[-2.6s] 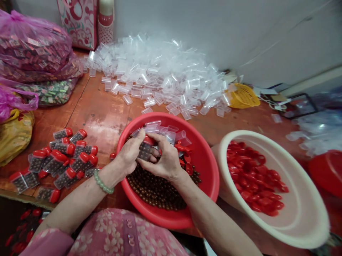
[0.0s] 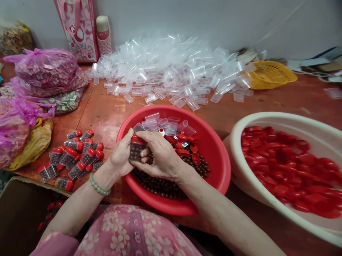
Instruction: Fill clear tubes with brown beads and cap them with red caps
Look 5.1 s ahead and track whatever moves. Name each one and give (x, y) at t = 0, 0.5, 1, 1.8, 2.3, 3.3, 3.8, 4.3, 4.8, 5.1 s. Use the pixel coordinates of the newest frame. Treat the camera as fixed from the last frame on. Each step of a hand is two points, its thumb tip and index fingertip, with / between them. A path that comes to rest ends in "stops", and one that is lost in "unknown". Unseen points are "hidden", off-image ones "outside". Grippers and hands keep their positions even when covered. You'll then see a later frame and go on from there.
bead-filled clear tube with red cap: (137, 149) hidden hidden (77, 168) stops
clear plastic tube: hidden hidden (157, 138) (144, 141) (145, 157) (145, 152) (146, 148) stops
red cap: hidden hidden hidden hidden hidden hidden hidden (174, 130) (168, 140) (164, 137)
red cap: hidden hidden hidden hidden hidden hidden hidden (166, 146) (157, 150) (154, 148)
right hand: (133, 160)/(133, 135) (165, 134)/(162, 133) (157, 143)/(159, 138) (146, 153)/(145, 149) (144, 165)/(148, 166) (143, 158)/(146, 163) (171, 147)/(170, 151) (175, 128)/(174, 125) (169, 136)/(168, 137) (159, 139)/(159, 134)

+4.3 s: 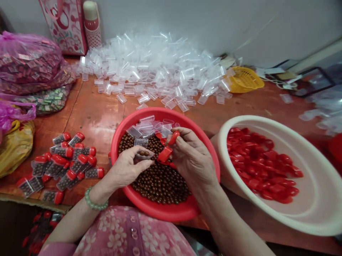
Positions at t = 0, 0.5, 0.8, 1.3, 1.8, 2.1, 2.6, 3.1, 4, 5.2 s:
clear plastic tube: (143, 154) (140, 155) (142, 155) (141, 151) (140, 151) (142, 149) (146, 156) (147, 157) (147, 155) (137, 158)
red cap: (173, 137) (167, 148) (163, 145) (167, 146) (155, 155) (159, 150) (153, 147) (155, 150) (155, 152) (143, 146)
red cap: (165, 154) (156, 159) (153, 157) (154, 159) (150, 157) (157, 160) (167, 164) (167, 164) (166, 164) (152, 163)
left hand: (154, 163)/(154, 156) (154, 166)/(151, 155) (156, 164)/(153, 156) (151, 159)/(150, 149) (152, 158)/(150, 149) (151, 156)/(152, 152) (157, 162)/(162, 155) (156, 162)/(158, 161) (154, 160)/(157, 160) (141, 141)/(149, 157)
right hand: (174, 137)/(172, 132) (170, 145)/(167, 144) (157, 147)/(157, 141) (163, 149)/(159, 134) (153, 162)/(147, 150) (161, 156)/(156, 145) (157, 151)/(151, 143) (160, 153)/(151, 147) (162, 156)/(148, 153) (145, 149)/(140, 139)

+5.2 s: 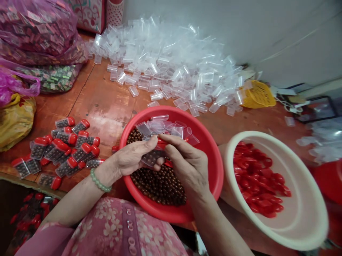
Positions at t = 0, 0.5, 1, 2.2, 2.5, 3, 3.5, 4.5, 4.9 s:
clear plastic tube: (152, 156) (151, 150) (149, 147) (147, 147) (147, 148) (149, 154) (136, 148) (68, 147) (68, 147)
red cap: (161, 144) (156, 138) (154, 135) (152, 136) (152, 137) (149, 143) (138, 139) (72, 140) (72, 140)
clear plastic tube: hidden hidden hidden hidden hidden hidden hidden (147, 142) (143, 155)
left hand: (162, 139)/(163, 157) (150, 129)/(162, 151) (148, 126)/(161, 149) (148, 125)/(160, 147) (145, 123)/(160, 145) (149, 134)/(150, 145) (133, 131)/(142, 142) (142, 138)/(146, 137) (140, 140)/(143, 139)
right hand: (163, 147)/(158, 136) (160, 137)/(162, 132) (159, 133)/(159, 131) (139, 151)/(155, 129) (139, 152)/(153, 131) (140, 157)/(149, 136) (139, 159)/(152, 132) (149, 147)/(146, 142) (141, 159)/(143, 157)

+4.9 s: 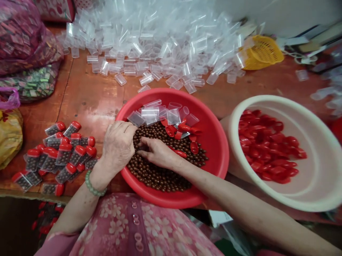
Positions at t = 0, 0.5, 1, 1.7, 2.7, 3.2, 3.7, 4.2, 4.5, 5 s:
clear plastic tube: (140, 147) (146, 163) (146, 141) (149, 140) (142, 135) (144, 136) (142, 136) (146, 136) (149, 142) (150, 142)
red cap: hidden hidden hidden (173, 135) (154, 138) (156, 136) (154, 131) (164, 124) (152, 129) (153, 130)
left hand: (132, 133)/(136, 132) (141, 168)/(143, 157) (146, 145)/(152, 138) (154, 147)/(155, 140) (154, 138)/(152, 135) (157, 140)/(149, 142) (153, 140)/(149, 141) (158, 144)/(157, 141) (163, 150)/(159, 145) (159, 149)/(159, 146)
right hand: (139, 152)/(140, 150) (143, 157)/(146, 159) (141, 159)/(142, 161) (170, 141)/(165, 134) (159, 138)/(155, 137) (156, 128)/(159, 129) (152, 134)/(146, 123) (162, 124)/(165, 115) (154, 131)/(150, 124) (157, 132)/(151, 126)

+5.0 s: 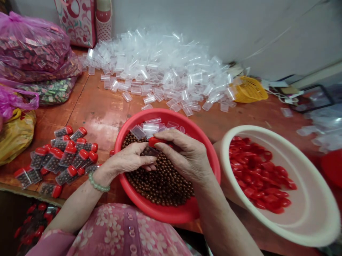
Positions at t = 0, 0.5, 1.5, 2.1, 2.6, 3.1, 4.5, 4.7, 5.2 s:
clear plastic tube: (150, 153) (151, 153) (151, 152) (149, 152) (146, 147) (146, 144) (146, 147) (146, 147) (146, 145)
red cap: (154, 142) (168, 143) (160, 145) (168, 140) (165, 137) (164, 136) (164, 142) (167, 140) (152, 132)
left hand: (158, 160)/(158, 157) (158, 159)/(158, 159) (158, 159)/(159, 157) (156, 149)/(161, 147) (147, 135)/(159, 141) (152, 153)/(159, 143) (149, 138)/(158, 142) (147, 138)/(159, 140) (151, 142)/(155, 145)
right hand: (158, 144)/(153, 139) (169, 146)/(165, 139) (162, 148)/(155, 141) (170, 143)/(167, 135) (166, 140)/(166, 131) (167, 139)/(166, 130) (168, 144)/(159, 141) (170, 142)/(163, 137) (154, 134)/(153, 127)

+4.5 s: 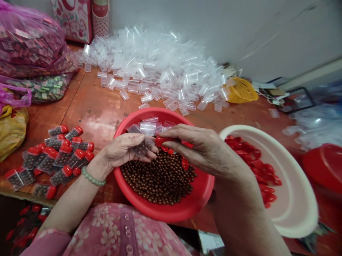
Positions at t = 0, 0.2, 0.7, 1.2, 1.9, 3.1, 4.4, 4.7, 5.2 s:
clear plastic tube: (143, 146) (143, 147) (143, 144) (144, 141) (143, 143) (146, 143) (83, 135) (52, 139) (51, 136)
red cap: (161, 142) (164, 140) (149, 131) (150, 130) (148, 134) (154, 133) (89, 132) (77, 132) (60, 133)
clear plastic tube: hidden hidden hidden hidden hidden hidden hidden (147, 131) (131, 133)
left hand: (146, 138)/(155, 142) (144, 137)/(156, 139) (148, 142)/(153, 144) (149, 140)/(153, 142) (151, 141)/(154, 145) (142, 122)/(162, 140) (84, 129)/(95, 131) (60, 138)/(59, 129) (130, 146)/(135, 142)
right hand: (166, 144)/(157, 140) (167, 142)/(160, 137) (151, 133)/(150, 126) (153, 131)/(155, 126) (151, 135)/(150, 133) (141, 148)/(150, 128) (160, 140)/(158, 130) (150, 136)/(146, 134) (132, 137)/(135, 132)

